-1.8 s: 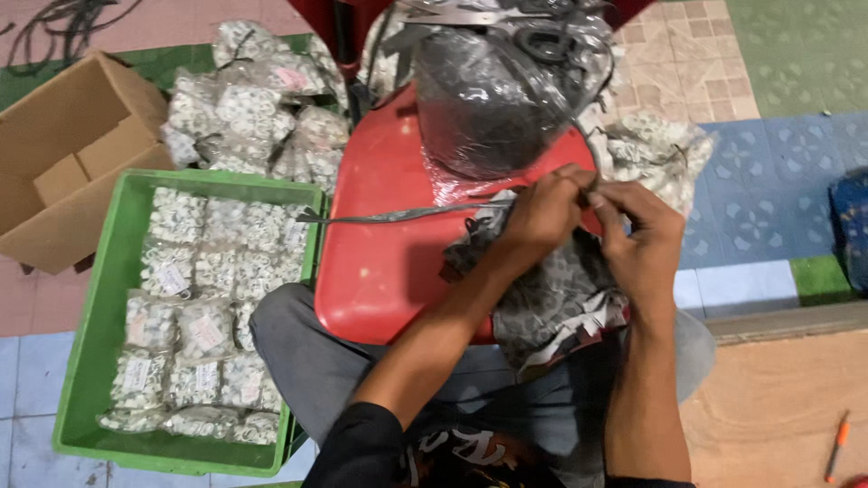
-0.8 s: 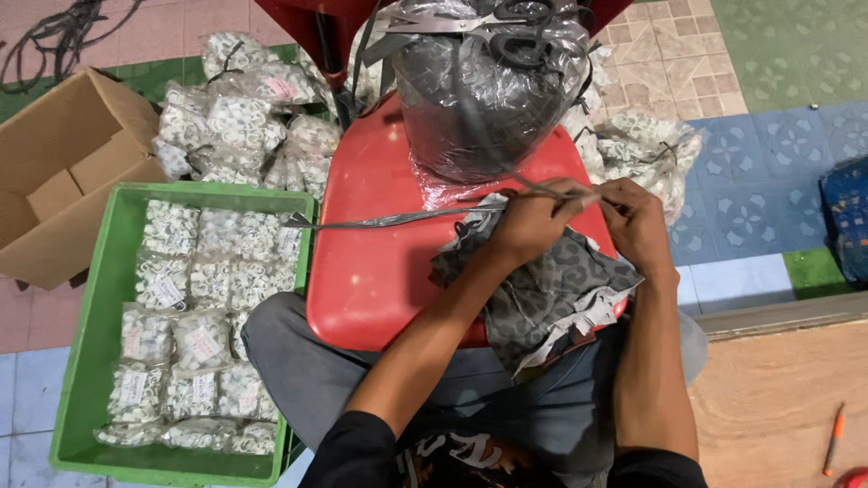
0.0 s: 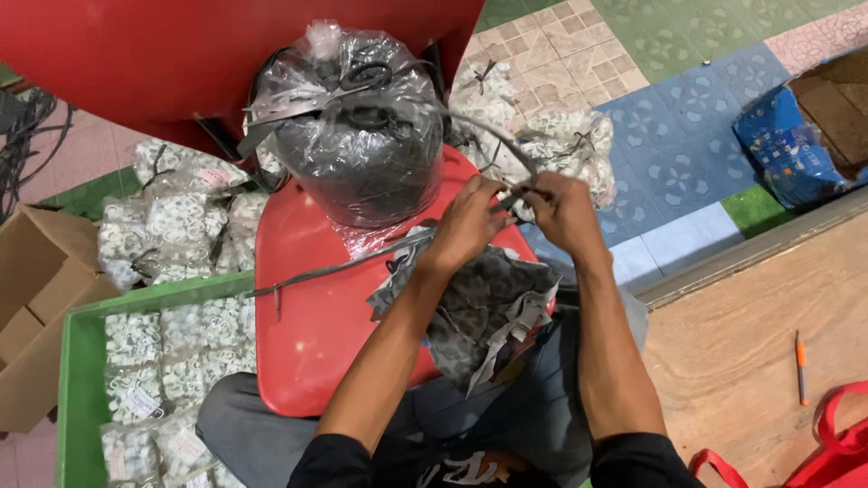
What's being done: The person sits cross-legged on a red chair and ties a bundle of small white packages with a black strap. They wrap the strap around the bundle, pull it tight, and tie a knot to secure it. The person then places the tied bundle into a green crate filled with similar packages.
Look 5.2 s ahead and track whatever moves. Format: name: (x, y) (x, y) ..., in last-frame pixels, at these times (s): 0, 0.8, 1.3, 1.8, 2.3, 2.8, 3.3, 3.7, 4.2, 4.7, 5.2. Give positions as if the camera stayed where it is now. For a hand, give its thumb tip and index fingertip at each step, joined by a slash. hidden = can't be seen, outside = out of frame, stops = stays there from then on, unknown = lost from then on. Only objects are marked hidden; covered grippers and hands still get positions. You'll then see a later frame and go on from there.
long black plastic strap: (513, 149) (441, 133) (474, 173) (528, 214) (461, 189) (210, 246) (176, 192) (206, 385) (147, 266) (152, 289) (232, 288)
bundle of small clear bags of white parts: hidden hidden (573, 214) (588, 190) (460, 304) (391, 334) (402, 340) (388, 330) (375, 313) (371, 304) (375, 297)
left hand: (508, 224)/(504, 189) (559, 159)/(552, 180) (537, 170)/(522, 136) (535, 218)/(511, 146) (377, 294)/(415, 233) (277, 355)/(273, 389) (352, 308)/(316, 288) (313, 301)/(335, 281) (280, 276)/(294, 275) (268, 284)/(292, 294) (248, 279)/(280, 290)
right hand: (524, 196)/(526, 201) (534, 205)/(526, 213) (614, 155)/(584, 154) (652, 68)/(630, 92) (465, 190)/(440, 225) (272, 269)/(311, 297) (284, 306)/(275, 296) (333, 284)/(292, 241) (359, 255)/(354, 253) (365, 213)/(361, 218) (383, 210)/(395, 219)

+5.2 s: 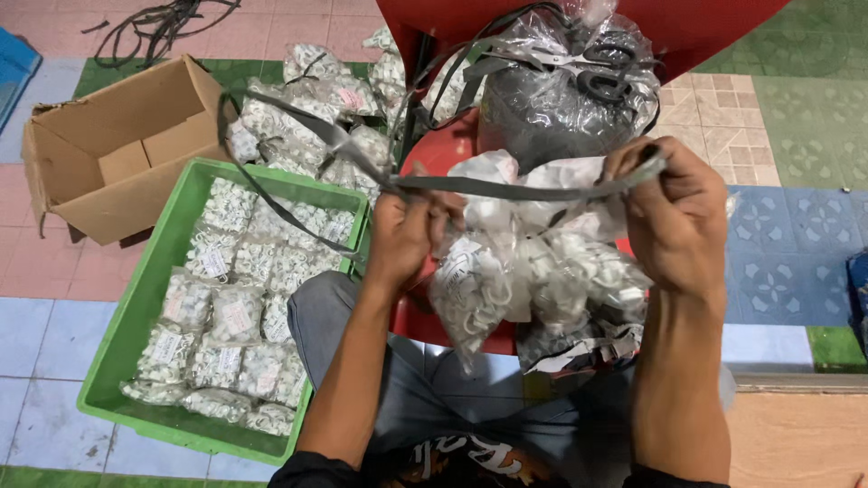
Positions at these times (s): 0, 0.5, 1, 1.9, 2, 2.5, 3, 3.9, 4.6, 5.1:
long black plastic strap: (434, 184) (419, 175) (445, 196) (411, 249) (364, 211) (404, 249) (410, 248) (394, 252) (432, 217) (447, 218)
bundle of small clear bags of white parts: (529, 251) (524, 259) (534, 257) (511, 254) (515, 254) (519, 256) (556, 248) (548, 229) (528, 239) (529, 255)
left hand: (433, 185)/(457, 207) (491, 221)/(507, 208) (535, 228)/(548, 219) (361, 184)/(411, 209) (388, 203)/(420, 218) (446, 282)/(440, 278) (426, 241)/(419, 241) (442, 232)/(448, 257) (506, 224)/(507, 199) (487, 196)/(507, 194)
right hand: (629, 169)/(627, 183) (589, 160)/(596, 188) (639, 126)/(615, 147) (599, 233)/(602, 194) (598, 236)/(617, 220) (612, 229)/(586, 224) (669, 200)/(639, 201) (691, 131)/(668, 155) (602, 137)/(588, 152) (515, 247)/(551, 188)

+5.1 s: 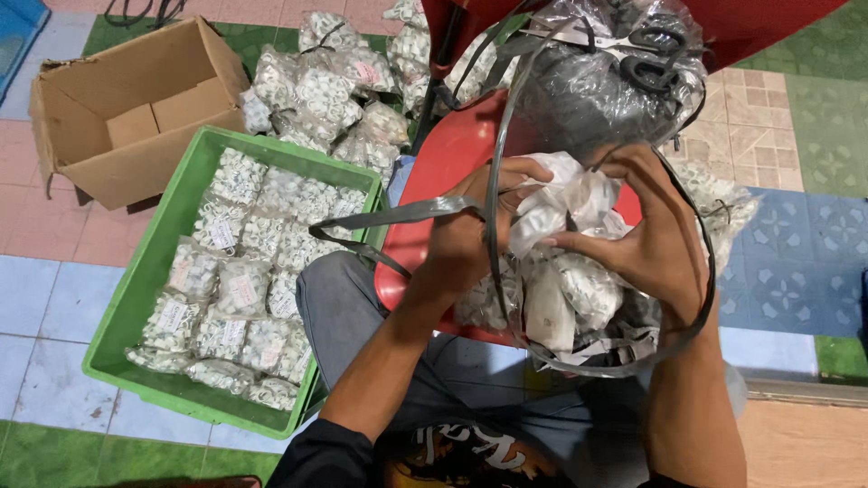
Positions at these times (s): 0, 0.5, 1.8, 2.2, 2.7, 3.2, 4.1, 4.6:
long black plastic strap: (475, 206) (487, 184) (518, 229) (492, 154) (515, 192) (559, 167) (582, 184) (561, 185)
bundle of small clear bags of white parts: (556, 251) (546, 253) (552, 203) (548, 284) (548, 284) (551, 271) (560, 291) (572, 278)
left hand: (520, 186)/(541, 185) (518, 222)/(535, 197) (517, 217)/(516, 206) (512, 198)/(526, 195) (554, 249)/(580, 197) (561, 235)/(565, 210) (559, 240)/(585, 224) (574, 226)/(561, 217)
right hand: (544, 241)/(587, 182) (571, 225)/(589, 167) (585, 174)/(594, 149) (672, 165)/(596, 136) (782, 154)/(611, 213) (574, 262)/(593, 236) (596, 279)/(634, 253) (672, 201)/(649, 166)

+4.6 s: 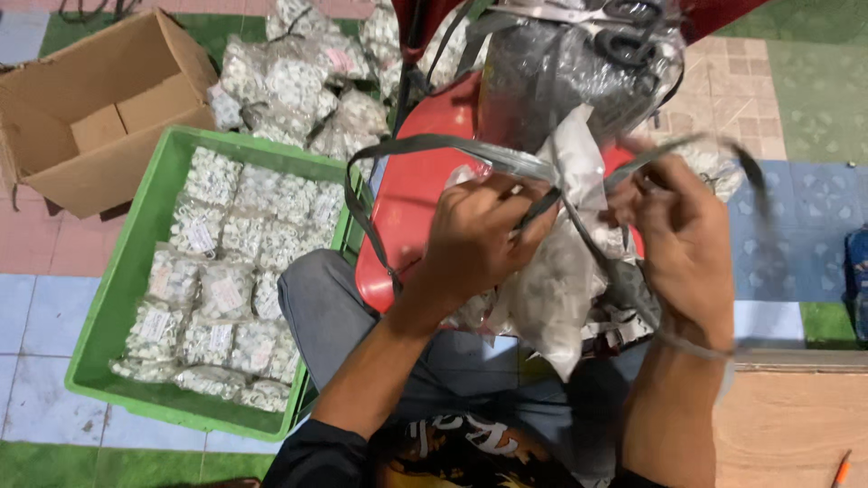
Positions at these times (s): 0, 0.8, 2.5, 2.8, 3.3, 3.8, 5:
long black plastic strap: (536, 169) (540, 161) (531, 253) (527, 267) (575, 104) (747, 58) (664, 67)
bundle of small clear bags of white parts: (553, 264) (557, 263) (544, 212) (537, 234) (527, 270) (528, 263) (532, 308)
left hand: (551, 211)/(537, 204) (584, 212)/(547, 175) (478, 143)/(474, 135) (467, 127)/(467, 103) (556, 159)/(559, 139) (563, 143)/(556, 135) (624, 178)/(586, 183)
right hand: (650, 181)/(625, 144) (594, 132)/(592, 152) outside outside outside (558, 102)/(563, 93) unknown

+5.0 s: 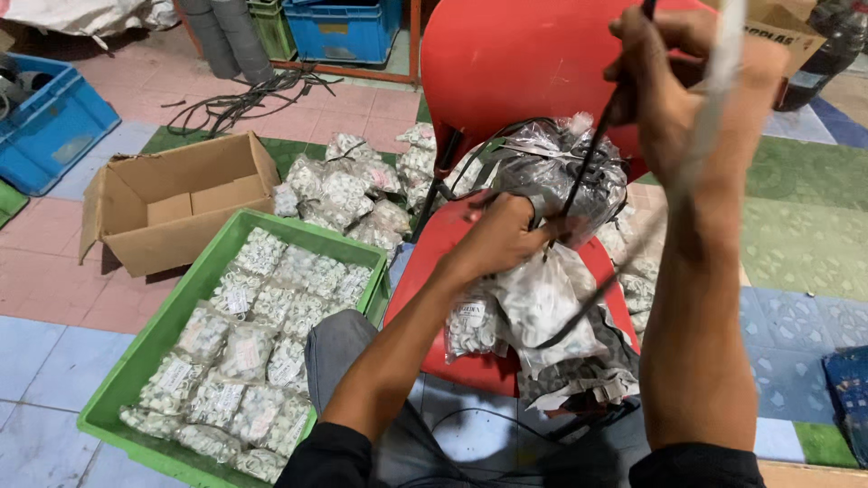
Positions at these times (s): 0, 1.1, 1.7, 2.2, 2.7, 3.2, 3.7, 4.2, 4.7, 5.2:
long black plastic strap: (586, 163) (520, 176) (441, 246) (533, 254) (530, 226) (671, 268) (660, 270) (577, 200) (620, 183) (542, 188)
bundle of small clear bags of white parts: (526, 298) (545, 270) (540, 283) (524, 262) (529, 290) (526, 285) (532, 288) (537, 282) (538, 289) (538, 298)
left hand: (579, 227)/(560, 237) (470, 212)/(478, 221) (447, 207)/(451, 213) (467, 214)/(471, 210) (547, 224)/(564, 206) (533, 227)/(558, 199) (529, 266)/(552, 210) (508, 234)/(525, 209) (494, 192)/(523, 210) (559, 215)/(550, 233)
right hand: (624, 13)/(607, 43) (648, 147)/(620, 161) (647, 134)/(623, 132) (608, 109)/(590, 113) (591, 110)/(573, 107) (647, 92)/(623, 101) (639, 99)/(621, 102) (637, 113)/(616, 112) (715, 95)/(695, 66) (580, 145)/(589, 98)

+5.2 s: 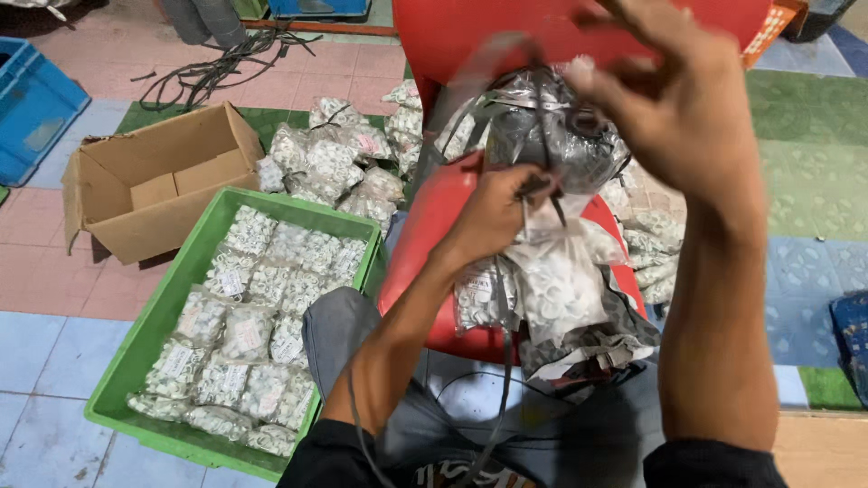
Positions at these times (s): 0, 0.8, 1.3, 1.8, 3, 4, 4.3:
long black plastic strap: (542, 149) (468, 178) (472, 281) (488, 217) (477, 219) (461, 210) (457, 198)
bundle of small clear bags of white parts: (540, 271) (541, 246) (505, 260) (508, 264) (495, 264) stops
left hand: (562, 180)/(552, 200) (490, 154)/(498, 173) (516, 181)/(491, 196) (502, 266)/(470, 254) (521, 183)/(513, 202) (457, 254)/(460, 249) (448, 248)/(445, 243)
right hand: (586, 97)/(596, 37) (633, 144)/(623, 159) (519, 190)/(514, 175) (513, 195)/(518, 207) (523, 202)/(519, 202) (542, 179)/(535, 183) (542, 181)/(536, 184)

